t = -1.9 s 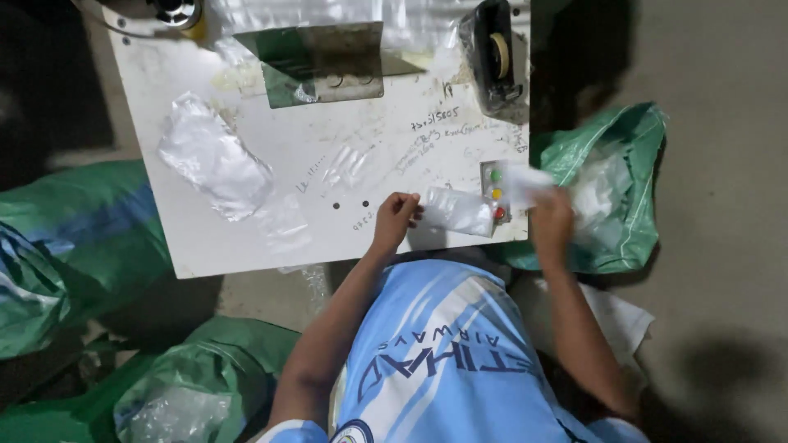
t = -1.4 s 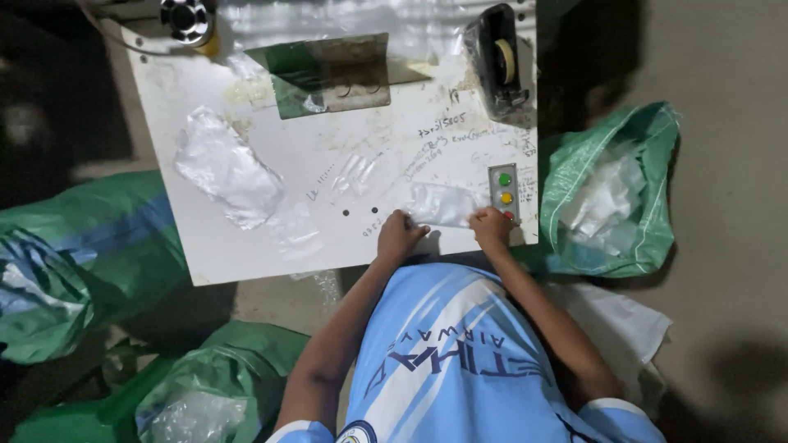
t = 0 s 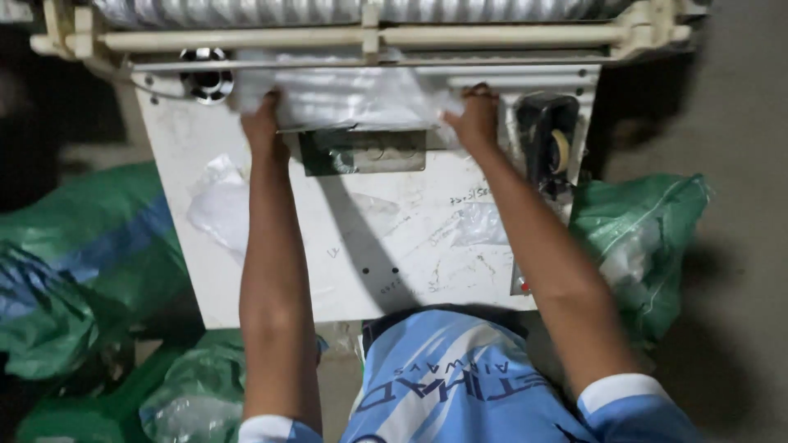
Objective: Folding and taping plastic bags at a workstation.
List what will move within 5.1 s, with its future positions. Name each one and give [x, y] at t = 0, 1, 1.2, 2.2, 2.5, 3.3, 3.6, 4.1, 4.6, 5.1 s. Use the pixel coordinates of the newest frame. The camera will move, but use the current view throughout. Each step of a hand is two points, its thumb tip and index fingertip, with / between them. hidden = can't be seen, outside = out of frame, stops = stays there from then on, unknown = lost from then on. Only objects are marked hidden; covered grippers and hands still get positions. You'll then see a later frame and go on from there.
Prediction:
stack of clear plastic bags: [400, 98] [486, 267] [465, 308] [435, 324] [423, 329] [474, 295] [479, 299] [469, 303] [467, 300] [436, 317]
stack of clear plastic bags: [308, 98] [393, 235] stops
single clear plastic sleeve: [321, 314] [321, 314] [321, 314] [321, 314] [321, 314] [321, 314] [322, 291] [326, 295] [308, 298] [330, 301]
left hand: [279, 74]/[258, 87] [464, 292]/[460, 273] [471, 314]/[459, 293] [418, 332]/[388, 306] [425, 323]/[432, 321] [347, 293]/[328, 301] [341, 299]/[338, 298] [348, 309]/[340, 305] [278, 305]/[298, 293] [322, 295]/[319, 290]
right hand: [443, 115]/[461, 100] [527, 275]/[490, 287] [520, 280]/[475, 270] [447, 312]/[453, 294] [416, 345]/[432, 306] [461, 303]/[472, 293] [468, 307]/[479, 304] [460, 308]/[471, 306] [460, 307]/[471, 307] [430, 329]/[443, 302]

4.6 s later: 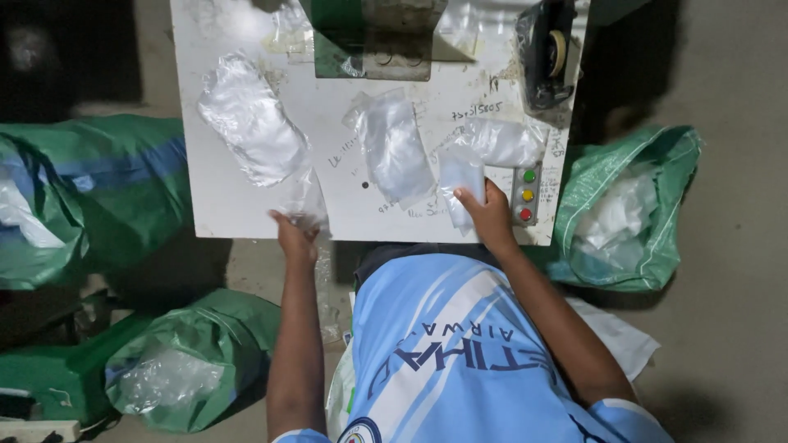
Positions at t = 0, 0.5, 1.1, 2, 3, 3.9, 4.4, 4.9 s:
stack of clear plastic bags: [462, 185] [430, 189] [407, 194] [437, 208] [459, 212] [468, 229] [463, 187] [477, 190]
single clear plastic sleeve: [302, 201] [323, 183] [383, 182] [438, 203] [477, 214] [485, 228] [490, 186] [507, 186]
left hand: [271, 208]/[292, 210] [316, 191]/[314, 189] [388, 176]/[395, 184] [456, 201]/[453, 201] [446, 210]/[443, 199] [458, 218]/[453, 212] [464, 191]/[457, 189] [469, 202]/[467, 197]
right hand: [454, 189]/[465, 195] [423, 196]/[437, 178] [411, 193]/[407, 184] [459, 201]/[453, 200] [470, 248]/[458, 224] [470, 218]/[475, 213] [560, 76]/[567, 82] [560, 108]/[567, 113]

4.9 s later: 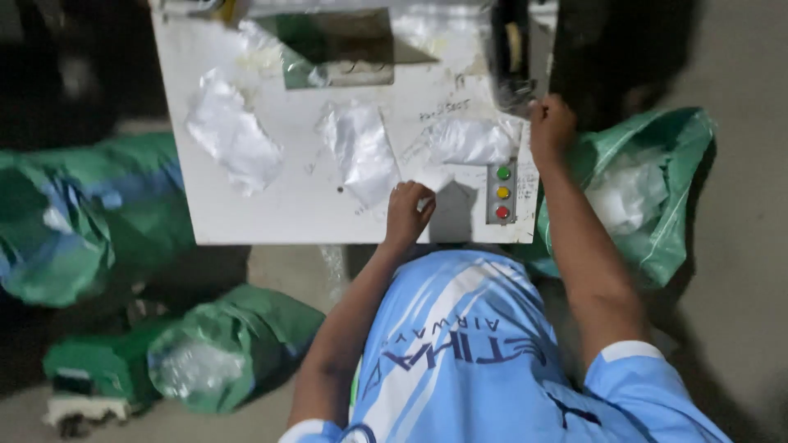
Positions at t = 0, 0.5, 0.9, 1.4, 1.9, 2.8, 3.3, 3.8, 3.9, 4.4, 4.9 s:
stack of clear plastic bags: [441, 191] [449, 195] [513, 186] hidden hidden hidden hidden hidden hidden hidden hidden
stack of clear plastic bags: [359, 150] [359, 150] [360, 138] [376, 157] [424, 226] [410, 184] [395, 162] [385, 168] [376, 180] [400, 197] [385, 206]
single clear plastic sleeve: [441, 191] [449, 195] [513, 186] hidden hidden hidden hidden hidden hidden hidden hidden
single clear plastic sleeve: hidden hidden hidden hidden hidden hidden [257, 138] [299, 155] [334, 164] [394, 191] [377, 198]
left hand: [433, 203]/[430, 198] [441, 200]/[438, 195] [387, 161]/[387, 159] [375, 153]/[359, 164] [406, 245]/[390, 268] [339, 180]/[339, 176] [255, 146]/[259, 163] [319, 162]/[318, 163] [351, 178]/[351, 179] [375, 171]/[384, 185] [374, 178]/[377, 183]
right hand: [534, 102]/[543, 107] [451, 184]/[455, 199] [548, 179]/[540, 186] [555, 209]/[562, 201] [429, 240]/[428, 222] [394, 188]/[406, 183] [384, 162]/[398, 156] [378, 166]/[388, 166] [368, 180]/[378, 177] [405, 209]/[400, 198] [379, 195]/[379, 187]

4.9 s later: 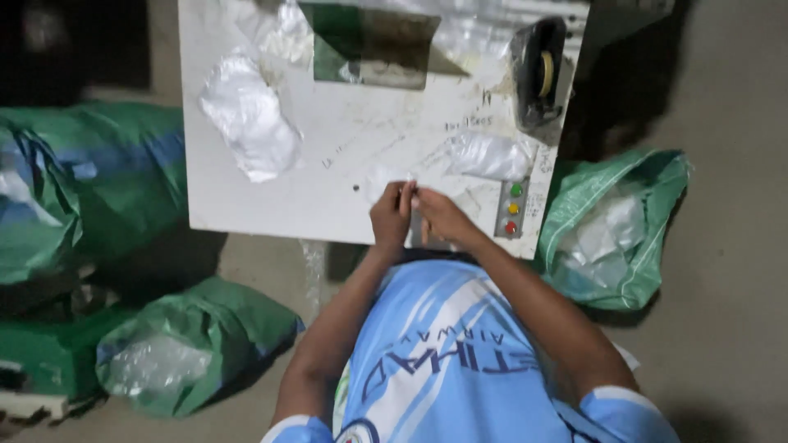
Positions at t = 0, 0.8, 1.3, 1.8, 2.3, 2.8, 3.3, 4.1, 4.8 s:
sleeved bundle of plastic bags: [489, 156] [489, 156] [489, 156] [489, 156] [489, 156] [489, 156] [489, 156] [489, 156] [402, 176]
stack of clear plastic bags: [412, 212] [405, 199] [401, 203] [405, 222] [413, 218] [420, 176] [455, 195] hidden hidden
single clear plastic sleeve: [406, 203] [405, 197] [401, 203] [405, 222] [413, 218] [420, 176] [455, 195] hidden hidden
left hand: [409, 184]/[410, 188] [402, 208]/[399, 197] [397, 198]/[391, 185] [398, 219]/[393, 213] [407, 206]/[401, 208] [403, 185]/[403, 184] [438, 214]/[439, 212] [456, 183]/[450, 189] [383, 193]/[375, 174]
right hand: [409, 201]/[406, 192] [414, 202]/[413, 192] [407, 236]/[401, 223] [409, 221]/[409, 210] [431, 187]/[431, 174] [556, 103]/[556, 121] [494, 167]/[488, 173] [565, 216]/[572, 202] [419, 160]/[430, 165]

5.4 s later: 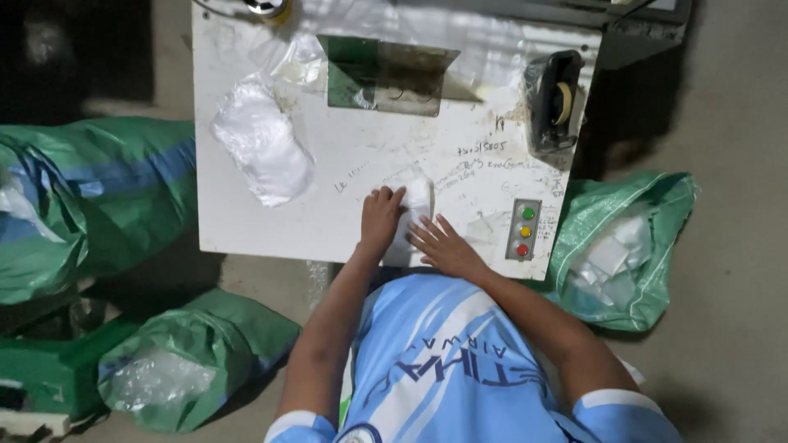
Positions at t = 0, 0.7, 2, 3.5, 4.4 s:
sleeved bundle of plastic bags: [410, 215] [422, 240] [506, 180] stops
stack of clear plastic bags: hidden hidden [452, 63] [452, 201] [436, 260]
stack of clear plastic bags: hidden hidden [351, 16] [396, 176] [396, 176]
left hand: [405, 208]/[403, 189] [418, 241]/[417, 220] [302, 12]/[306, 34] [450, 206]/[429, 209] [435, 267]/[403, 304]
right hand: [416, 259]/[405, 235] [434, 245]/[432, 224] [477, 42]/[524, 46] [493, 219]/[494, 220] [450, 275]/[446, 255]

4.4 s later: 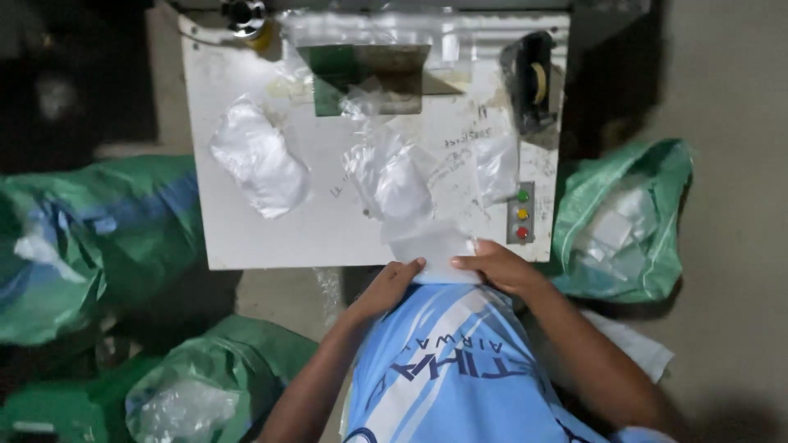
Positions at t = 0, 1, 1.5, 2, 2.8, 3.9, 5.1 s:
stack of clear plastic bags: [431, 250] [445, 209] [434, 220] [398, 213] [434, 226] [490, 204] [490, 204]
stack of clear plastic bags: [392, 181] [392, 181] [392, 181] [392, 181] [392, 181] [396, 181] [411, 257]
single clear plastic sleeve: hidden [281, 175] [302, 182] [373, 206] [430, 219] [490, 204] [490, 204]
left hand: [429, 254]/[402, 294] [292, 182]/[294, 187] [313, 194]/[302, 194] [380, 214]/[377, 214] [417, 209]/[415, 205] [381, 181]/[338, 177] [396, 269]/[392, 257]
right hand: [446, 261]/[442, 244] [427, 225]/[440, 204] [416, 212]/[424, 210] [389, 220]/[397, 217] [431, 202]/[443, 193] [430, 172]/[432, 161] [434, 229]/[415, 236]

